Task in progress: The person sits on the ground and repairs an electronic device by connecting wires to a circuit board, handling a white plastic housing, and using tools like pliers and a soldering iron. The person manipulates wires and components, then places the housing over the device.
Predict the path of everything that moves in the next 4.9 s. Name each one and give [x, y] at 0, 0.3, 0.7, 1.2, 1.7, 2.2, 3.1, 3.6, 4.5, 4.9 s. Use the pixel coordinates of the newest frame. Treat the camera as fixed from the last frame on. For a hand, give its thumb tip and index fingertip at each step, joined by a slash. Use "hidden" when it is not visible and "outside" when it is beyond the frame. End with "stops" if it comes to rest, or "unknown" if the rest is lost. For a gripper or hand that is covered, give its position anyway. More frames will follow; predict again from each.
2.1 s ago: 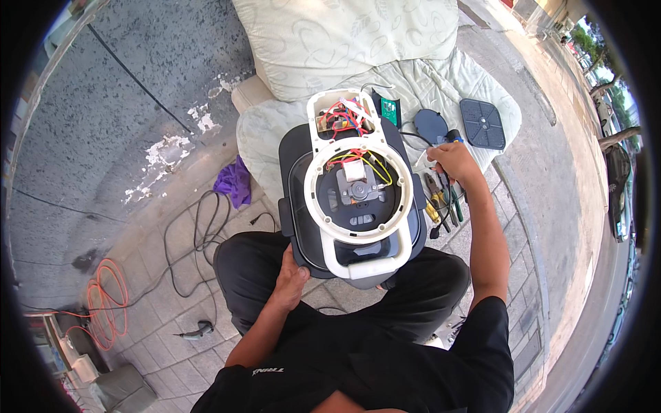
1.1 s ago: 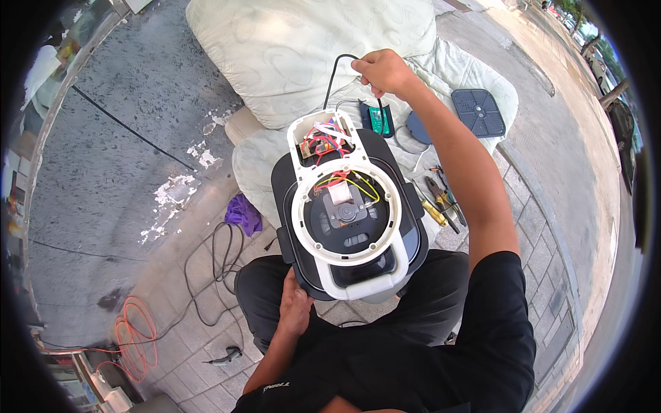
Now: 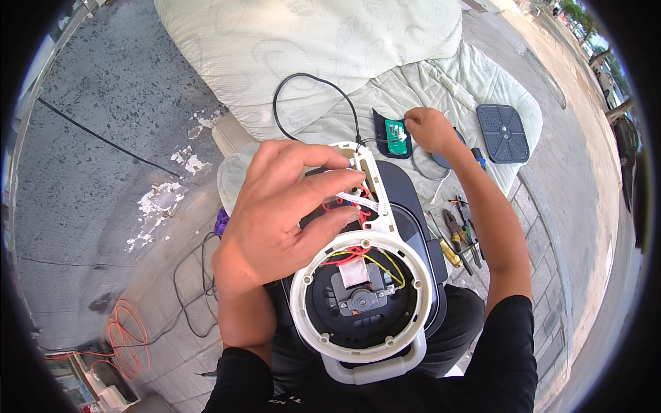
black curved panel with green circuit board: [393, 135] [392, 134] [392, 133] [398, 132] [443, 132] [452, 191] [412, 189] [367, 222] [348, 219] [337, 214]
white ribbon cable with connector: [356, 199] [359, 195] [359, 189] [349, 170] [338, 172] [334, 166] [362, 185] [369, 192] [373, 185] [373, 182]
left hand: [344, 214]/[351, 181] [342, 201]/[339, 181] [341, 203]/[341, 174] [343, 191]/[338, 161] [350, 188]/[345, 160] [347, 178]/[343, 159] [360, 201]/[356, 186] [366, 205]/[362, 194] [363, 195]/[361, 184] [362, 193]/[366, 186]
right hand: [410, 123]/[406, 121] [393, 145]/[409, 144] [382, 146]/[415, 137] [414, 126]/[408, 131] [504, 127]/[449, 105] [568, 165]/[470, 92] [542, 151]/[428, 94] [469, 156]/[401, 144] [440, 179]/[388, 137] [430, 179]/[381, 135]

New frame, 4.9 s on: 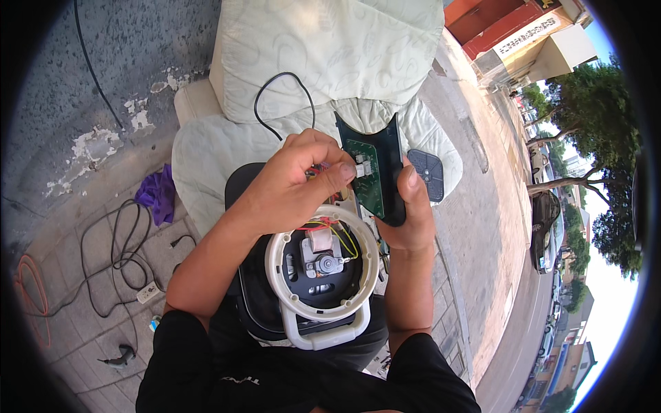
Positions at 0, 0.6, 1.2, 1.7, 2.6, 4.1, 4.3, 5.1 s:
black curved panel with green circuit board: [373, 169] [373, 169] [371, 165] [370, 165] [405, 181] [390, 169] stops
white ribbon cable with connector: [356, 170] [358, 167] [357, 164] [356, 164] [371, 170] stops
left hand: [350, 175]/[347, 173] [351, 173]/[347, 169] [351, 169]/[347, 167] [350, 169]/[346, 167] [361, 151]/[356, 144] [365, 163]/[359, 159] [364, 165]/[361, 159] [368, 157]/[363, 164]
right hand: [414, 169]/[367, 141] [397, 176]/[368, 141] [403, 169]/[365, 140] [395, 174]/[366, 140] [412, 216]/[411, 158] [421, 190]/[391, 140] [419, 192]/[391, 143] [412, 200]/[396, 143]

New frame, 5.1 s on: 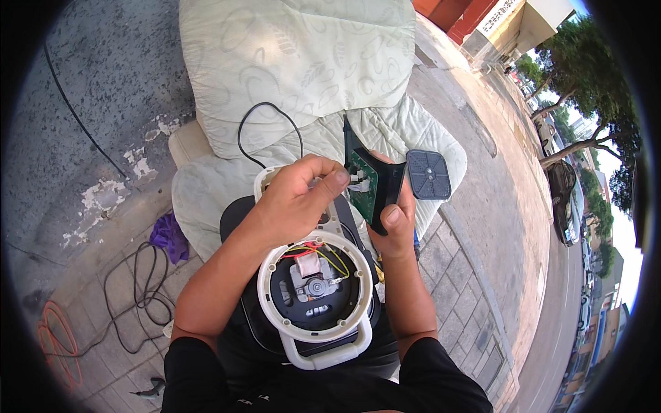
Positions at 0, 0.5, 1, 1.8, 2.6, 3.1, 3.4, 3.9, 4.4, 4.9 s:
opened air fryer with white plastic housing: [310, 277] [310, 277] [310, 277] [310, 277] [303, 272] [299, 282] [300, 273] [295, 280] [293, 282] [289, 295]
black curved panel with green circuit board: [372, 181] [369, 177] [366, 172] [364, 173] [333, 177] [296, 189] [323, 163] [316, 200] [308, 199] [318, 180]
left hand: [343, 176]/[342, 183] [341, 170]/[347, 182] [342, 171]/[347, 184] [335, 169]/[341, 177] [255, 168]/[262, 160] [253, 187]/[263, 172] [256, 178]/[267, 164] [249, 183]/[263, 166] [267, 181]/[278, 172] [262, 189]/[276, 175]
right hand: [391, 213]/[373, 154] [383, 214]/[371, 152] [365, 221]/[370, 153] [374, 217]/[370, 144] [327, 198]/[343, 153] [279, 223]/[327, 157] [301, 194]/[349, 154] [334, 249]/[298, 164] [347, 215]/[285, 185] [364, 189]/[351, 166]

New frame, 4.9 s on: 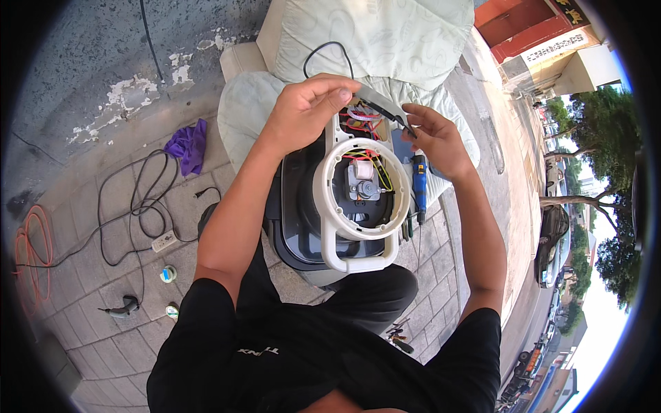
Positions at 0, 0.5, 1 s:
left hand: [348, 92]/[358, 89] [345, 99]/[352, 93] [361, 95]/[371, 78]
right hand: [411, 130]/[404, 111] [406, 103]/[394, 102] [410, 113]/[402, 110]

